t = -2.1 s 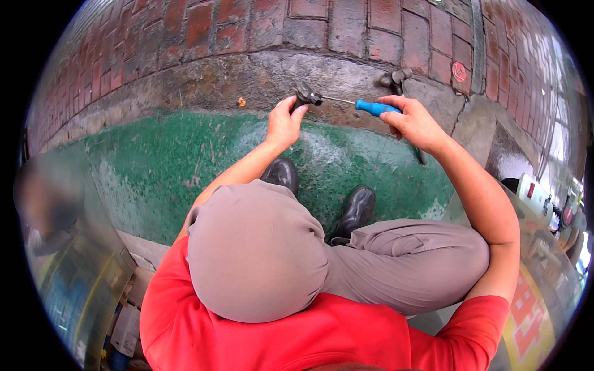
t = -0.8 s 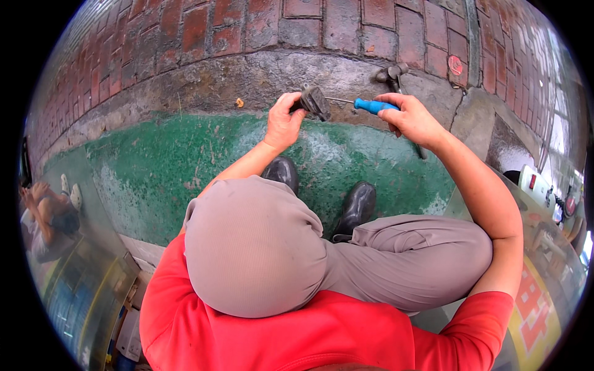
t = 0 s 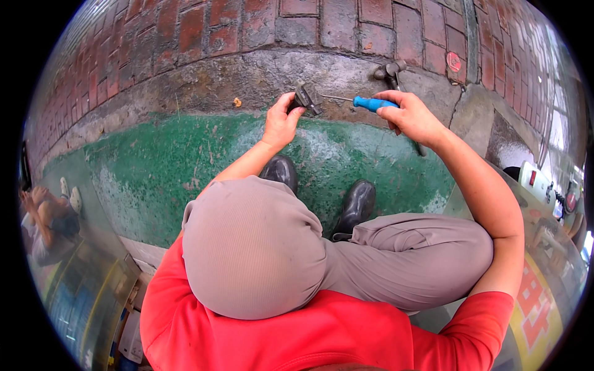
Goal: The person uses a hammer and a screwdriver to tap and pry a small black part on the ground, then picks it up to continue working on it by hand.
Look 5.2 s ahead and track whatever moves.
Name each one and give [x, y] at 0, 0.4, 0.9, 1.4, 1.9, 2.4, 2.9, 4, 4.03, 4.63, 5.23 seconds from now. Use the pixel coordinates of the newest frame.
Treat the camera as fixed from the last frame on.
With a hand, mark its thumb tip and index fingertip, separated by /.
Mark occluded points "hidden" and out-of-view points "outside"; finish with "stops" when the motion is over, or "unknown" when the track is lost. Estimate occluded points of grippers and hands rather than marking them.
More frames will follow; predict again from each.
left hand: [302, 108]/[301, 97] [305, 110]/[305, 97] [303, 108]/[298, 99] [302, 108]/[296, 101] [301, 105]/[299, 102] [301, 104]/[297, 94] [304, 109]/[300, 97] [300, 111]/[297, 99] [300, 112]/[297, 99] [299, 109]/[291, 99] [293, 102]/[289, 94]

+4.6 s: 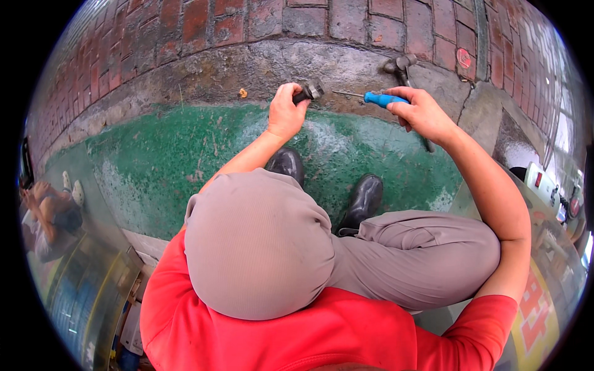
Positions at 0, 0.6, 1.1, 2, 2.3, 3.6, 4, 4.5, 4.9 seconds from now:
blue-handled screwdriver: [373, 97] [373, 97] [374, 94] [352, 86] [349, 86] [341, 90] [347, 105] [350, 96] [353, 84]
ball-peen hammer: [405, 81] [405, 81] [405, 81] [405, 81] [405, 81] [405, 81] [408, 87] [412, 82] [449, 121]
black ignition coil: [311, 92] [308, 84] [318, 79] [317, 80] [319, 81] [312, 81] stops
left hand: [306, 101]/[298, 90] [300, 93]/[296, 85] [313, 96]/[312, 86] [315, 98]/[307, 92] [317, 99]/[309, 93] [345, 96]/[342, 85] [348, 103]/[346, 96] [349, 98]/[347, 89] [350, 90]/[348, 80]
right hand: [390, 108]/[385, 98] [391, 102]/[381, 96] [387, 96]/[377, 92] [360, 98]/[354, 87] [359, 99]/[352, 87] [345, 94]/[345, 61] [409, 106]/[419, 99] [411, 94]/[419, 94] [420, 132]/[436, 119]

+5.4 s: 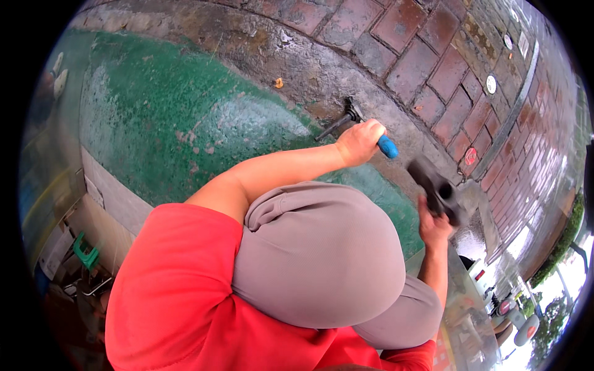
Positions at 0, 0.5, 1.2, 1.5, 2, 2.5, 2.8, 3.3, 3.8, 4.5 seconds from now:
blue-handled screwdriver: [382, 142] [384, 139] [378, 138] [372, 140] [359, 138] [351, 155] [359, 152] [387, 158] [390, 161] [394, 166]
ball-peen hammer: [435, 195] [419, 183] [441, 185] [408, 180] [413, 183] [417, 165] [410, 163] [416, 179] stops
black ignition coil: [351, 111] [351, 111] [351, 111] [351, 111] [351, 111] [351, 111] [351, 111] [343, 108] [373, 151] [389, 195]
left hand: [378, 143]/[382, 135] [379, 141]/[381, 132] [372, 140]/[376, 132] [367, 141]/[372, 134] [355, 137]/[360, 132] [348, 155]/[359, 148] [353, 151]/[366, 141] [327, 116]/[330, 100] [357, 157]/[355, 145] [369, 208]/[369, 191]
right hand: [419, 197]/[425, 190] [409, 198]/[418, 186] [422, 194]/[428, 194] [406, 198]/[413, 187] [403, 198]/[413, 187] [413, 177]/[421, 178] [395, 163]/[399, 155] [382, 169]/[391, 157] [367, 170]/[378, 153] [394, 194]/[386, 202]

